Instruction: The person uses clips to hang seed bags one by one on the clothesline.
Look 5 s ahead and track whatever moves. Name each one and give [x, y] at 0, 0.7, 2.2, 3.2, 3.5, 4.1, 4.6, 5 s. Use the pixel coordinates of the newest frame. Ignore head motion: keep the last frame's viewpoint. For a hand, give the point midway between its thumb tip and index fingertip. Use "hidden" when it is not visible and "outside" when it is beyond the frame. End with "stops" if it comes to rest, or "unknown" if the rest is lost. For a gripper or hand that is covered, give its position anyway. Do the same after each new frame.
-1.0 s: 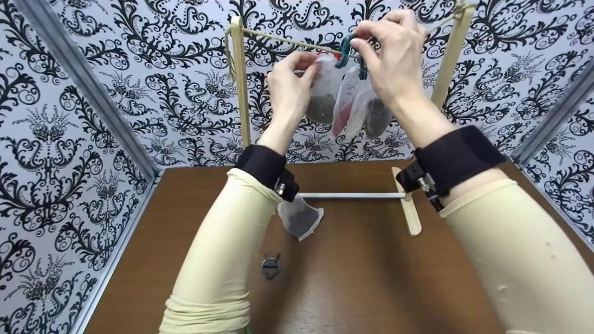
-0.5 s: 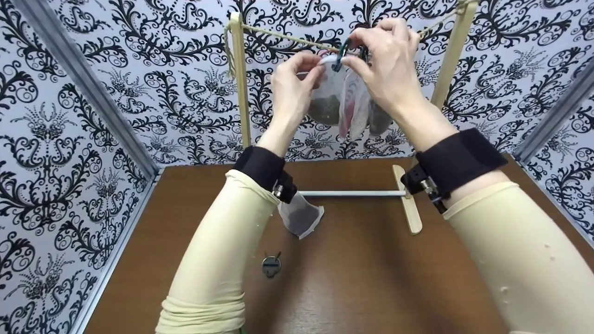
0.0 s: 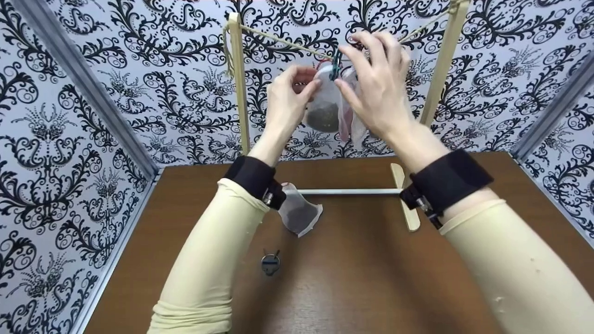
mesh bag of dark seeds: [299, 212] [299, 212] [323, 227] [323, 228] [323, 228] [326, 231] [324, 229] [320, 231]
green clip: [270, 263] [270, 263] [289, 244] [334, 233] [336, 230] [354, 234] [348, 237] [345, 238]
left hand: [320, 79] [307, 146] [287, 239] [330, 232] [330, 234] [321, 243] [321, 232] [318, 227]
right hand: [342, 67] [313, 204] [328, 258] [336, 236] [340, 232] [357, 234] stops

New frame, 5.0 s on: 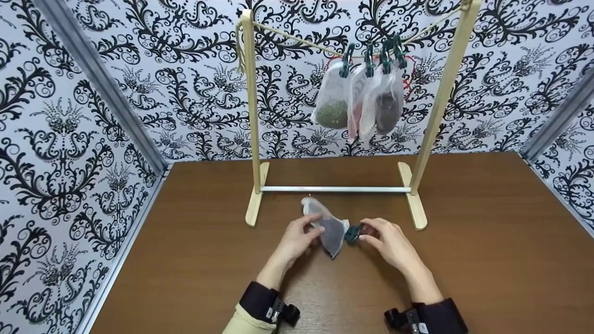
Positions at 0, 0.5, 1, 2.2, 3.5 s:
mesh bag of dark seeds: [327, 227] [312, 201] [290, 129] [307, 84] [304, 83]
green clip: [353, 234] [343, 203] [327, 118] [321, 46] [322, 52]
left hand: [324, 224] [309, 196] [284, 126] [300, 72] [302, 67]
right hand: [361, 233] [350, 202] [340, 117] [322, 46] [326, 49]

